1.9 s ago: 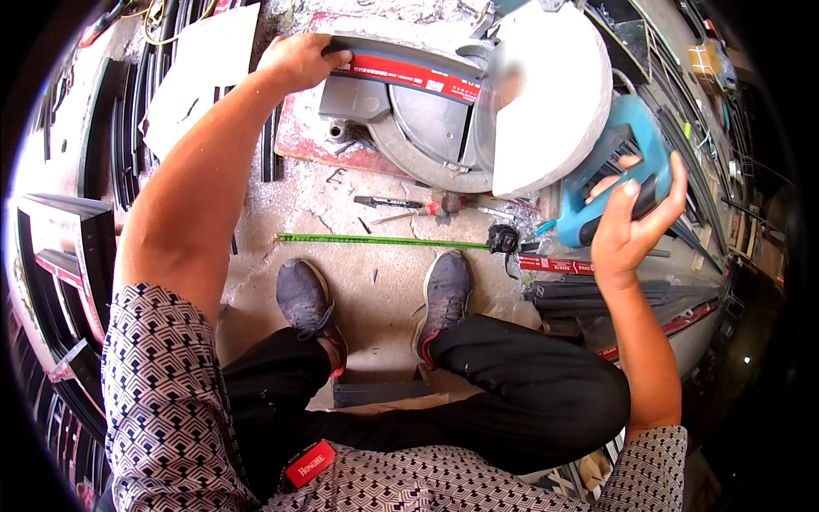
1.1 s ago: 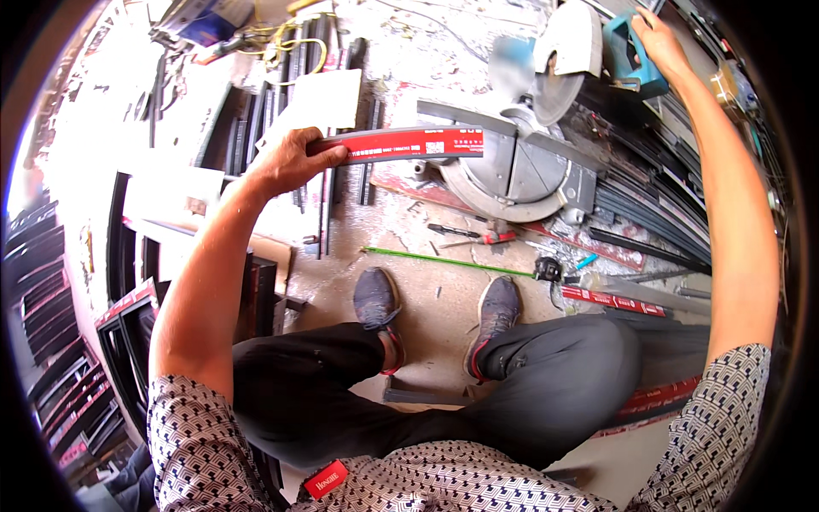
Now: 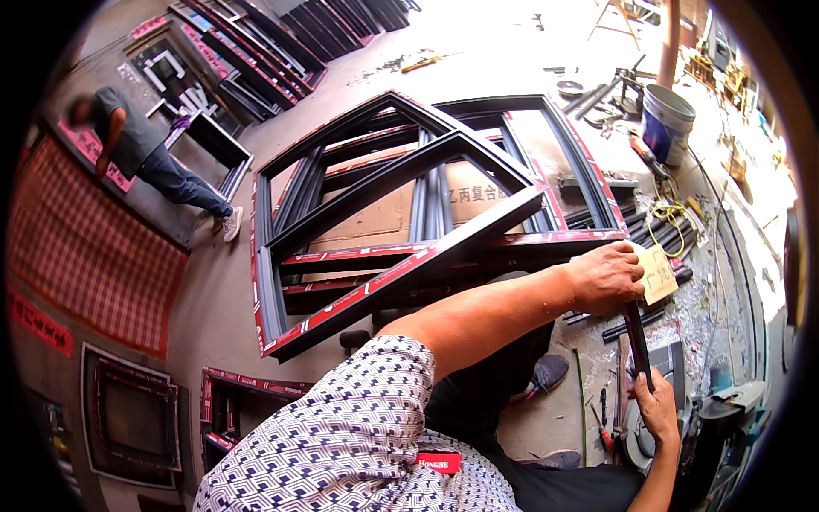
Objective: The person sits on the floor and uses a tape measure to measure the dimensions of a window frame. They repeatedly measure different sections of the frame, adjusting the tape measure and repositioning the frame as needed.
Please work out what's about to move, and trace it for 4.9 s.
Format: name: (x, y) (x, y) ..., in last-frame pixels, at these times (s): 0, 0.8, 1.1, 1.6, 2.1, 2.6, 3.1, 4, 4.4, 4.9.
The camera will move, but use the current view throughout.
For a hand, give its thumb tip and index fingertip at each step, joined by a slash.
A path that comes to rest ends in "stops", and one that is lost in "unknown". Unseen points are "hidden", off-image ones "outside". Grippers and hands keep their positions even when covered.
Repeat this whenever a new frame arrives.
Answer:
short gray profile strip with red film: (636, 326) (619, 200) (563, 179) (486, 161) (493, 159) (498, 159) (496, 159) (492, 152) (499, 157) (499, 157)
dark window frame with red film: (377, 198) (377, 198) (377, 198) (377, 198) (377, 198) (377, 198) (377, 198) (377, 198) (382, 180) (376, 183)
left hand: (624, 310)/(627, 293) (642, 255)/(630, 260) (575, 183)/(575, 203) (508, 162)/(513, 171) (503, 158)/(508, 164) (494, 156)/(503, 165) (492, 157)/(503, 168) (490, 155)/(495, 180) (456, 207)/(449, 224) (405, 276)/(393, 272)
right hand: (638, 373)/(635, 380) (623, 285)/(636, 282) (585, 246)/(610, 216) (602, 311)/(612, 286) (585, 307)/(594, 288) (564, 295)/(571, 277) (556, 293)/(560, 275) (552, 297)/(557, 281) (547, 296)/(553, 284) (529, 282)/(535, 271)

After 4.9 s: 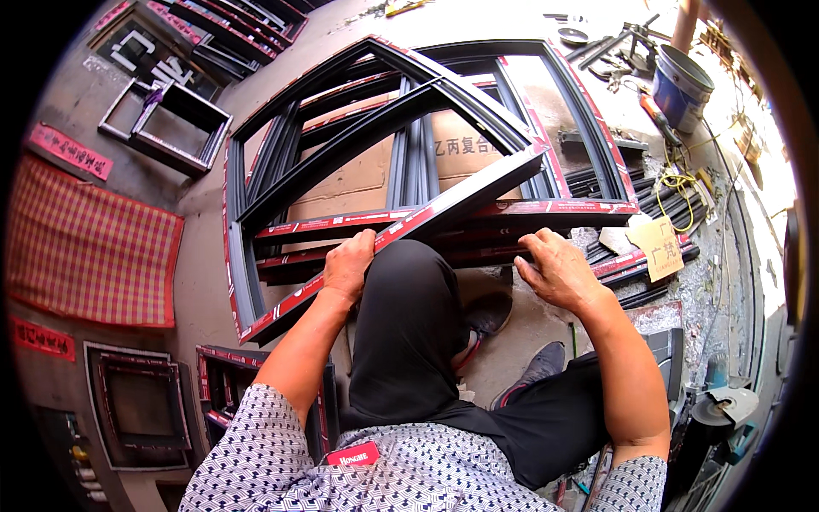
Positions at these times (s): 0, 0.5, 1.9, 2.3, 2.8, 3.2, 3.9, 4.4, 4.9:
short gray profile strip with red film: (484, 113) (484, 113) (484, 113) (484, 113) (484, 113) (511, 131) (436, 157) (445, 158) (442, 161)
short gray profile strip with red film: (246, 275) (246, 275) (246, 275) (246, 275) (246, 275) (246, 275) (246, 275) (246, 275) (254, 224)
dark window frame with red film: (352, 141) (340, 150) (378, 137) stops
left hand: (382, 250)/(369, 245) (406, 249)/(381, 245) (391, 260)/(383, 248) (386, 264)/(382, 246) (385, 264)/(380, 244) (386, 263)/(380, 243) (391, 259)/(383, 238) (312, 231)/(294, 220) (259, 249)/(247, 245)
right hand: (520, 261)/(527, 248) (485, 219)/(487, 185) (463, 232)/(480, 220) (470, 217)/(485, 204) (538, 175)/(559, 163) (538, 172)/(554, 167) (498, 180)/(496, 183) (508, 180)/(506, 183) (506, 181)/(506, 185)

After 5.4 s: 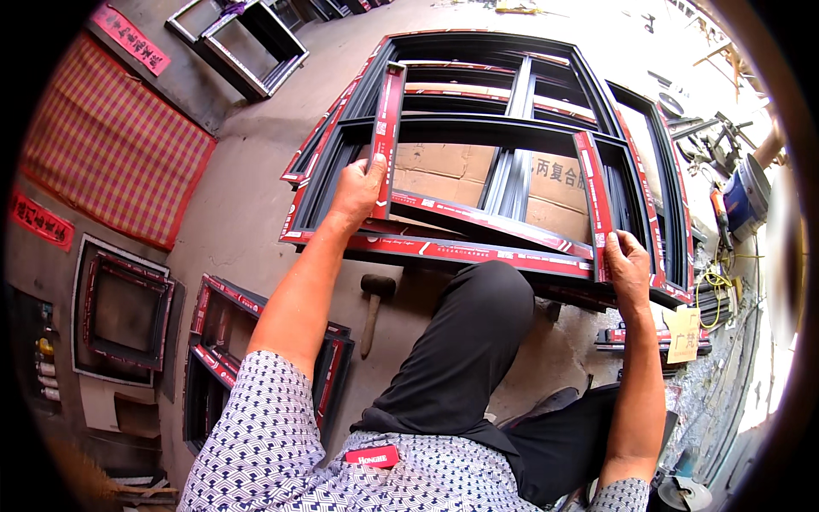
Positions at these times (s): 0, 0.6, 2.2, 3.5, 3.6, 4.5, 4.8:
short gray profile strip with red film: (594, 202) (603, 174) (627, 186) (662, 181) (701, 200) (643, 391) (630, 396)
short gray profile strip with red film: (385, 138) (541, 151) (609, 172) (650, 163) (693, 179) (636, 385) (624, 392)
left hand: (384, 157)/(391, 171) (544, 171)/(550, 186) (624, 226)/(612, 230) (619, 210)/(618, 228) (621, 220)/(615, 227) (598, 268)/(586, 247) (594, 264)/(583, 246)
right hand: (609, 234)/(602, 234) (611, 219)/(596, 212) (593, 250)/(621, 218) (620, 238)/(641, 232) (657, 230)/(674, 232) (605, 407)/(618, 415) (594, 418)/(612, 419)

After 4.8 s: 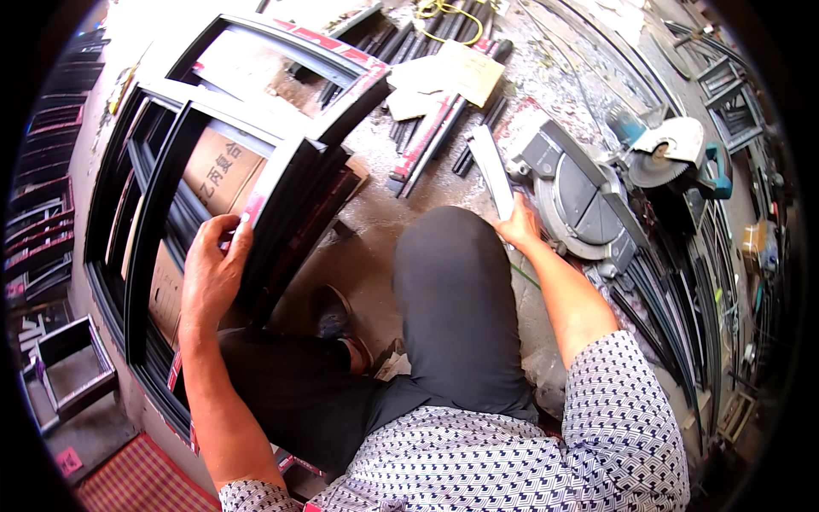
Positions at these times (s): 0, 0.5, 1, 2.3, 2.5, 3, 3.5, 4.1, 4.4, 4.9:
short gray profile strip with red film: (486, 177) (477, 173) (474, 196) stops
dark window frame with red film: (154, 218) (160, 200) (159, 201) (158, 205) (154, 202) (155, 206) (152, 219) (150, 233) stops
tape measure with green blade: (572, 304) (572, 304) (572, 304) (560, 310) (557, 313) (547, 330) (531, 340) (535, 274) (527, 227) (393, 128)
left hand: (249, 224)/(238, 221) (253, 221)/(237, 218) (254, 221)/(237, 217) (255, 222)/(234, 218) (254, 221)/(238, 218) (255, 223)/(238, 215) (259, 237)/(237, 223) (238, 293)/(220, 282) (239, 307)/(222, 298) (250, 294)/(237, 290)
right hand: (498, 222)/(514, 199) (495, 220)/(512, 196) (500, 264)/(508, 245) (550, 321)/(559, 303) (552, 326)/(558, 305) (539, 341)/(552, 319) (523, 346)/(540, 328) (511, 271)/(533, 260) (512, 217)/(523, 198) (420, 120)/(412, 89)

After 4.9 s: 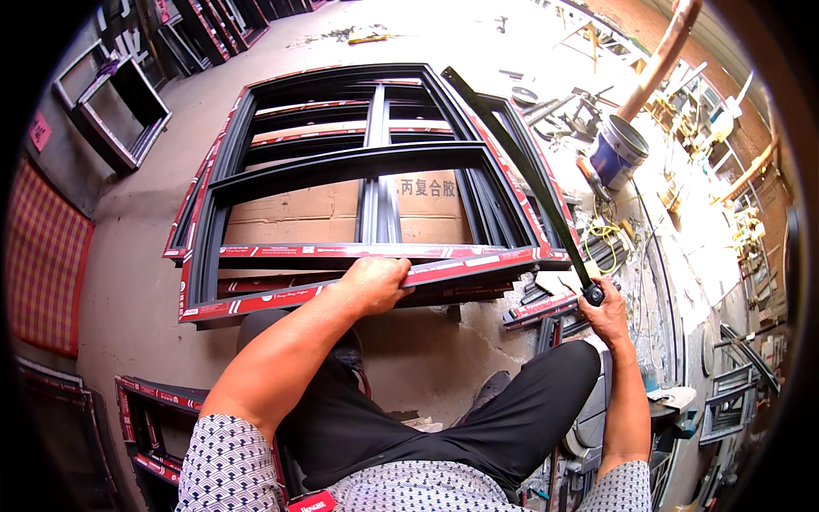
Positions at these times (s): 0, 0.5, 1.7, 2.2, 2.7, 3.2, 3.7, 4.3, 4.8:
tape measure with green blade: (594, 294) (523, 243) (496, 248) (508, 240) (565, 221) (549, 231) (522, 247) (511, 252) (506, 254)
left hand: (410, 289)/(396, 276) (416, 303)/(407, 288) (406, 238)/(417, 262) (396, 234)/(416, 269) (370, 213)/(397, 243) (428, 271)/(422, 266) (407, 263)/(397, 255) (402, 274)/(394, 274) (396, 279)/(388, 279)
right hand: (583, 298)/(591, 280) (519, 256)/(521, 233) (501, 262)/(496, 238) (516, 250)/(505, 229) (566, 226)/(557, 213) (548, 234)/(547, 229) (526, 247)/(524, 240) (517, 256)/(515, 248) (512, 257)/(509, 251)

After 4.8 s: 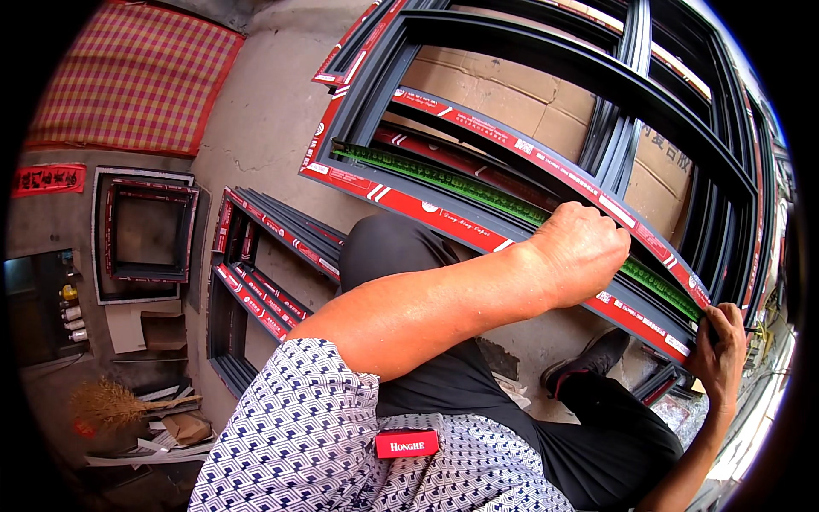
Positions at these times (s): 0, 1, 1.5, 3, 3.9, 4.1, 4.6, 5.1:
tape measure with green blade: (712, 326) (705, 330) (734, 357) (747, 399) (753, 399) (753, 397) (754, 390) (755, 389)
left hand: (609, 258)/(601, 250) (603, 255)/(591, 252) (600, 246)/(585, 242) (582, 241)/(566, 240) (582, 242)/(559, 241) (578, 242)/(555, 239) stops
right hand: (709, 323)/(712, 313) (703, 325)/(705, 316) (732, 352)/(737, 338) (746, 395)/(753, 391) (750, 397)/(760, 389) (750, 396)/(761, 386) stops

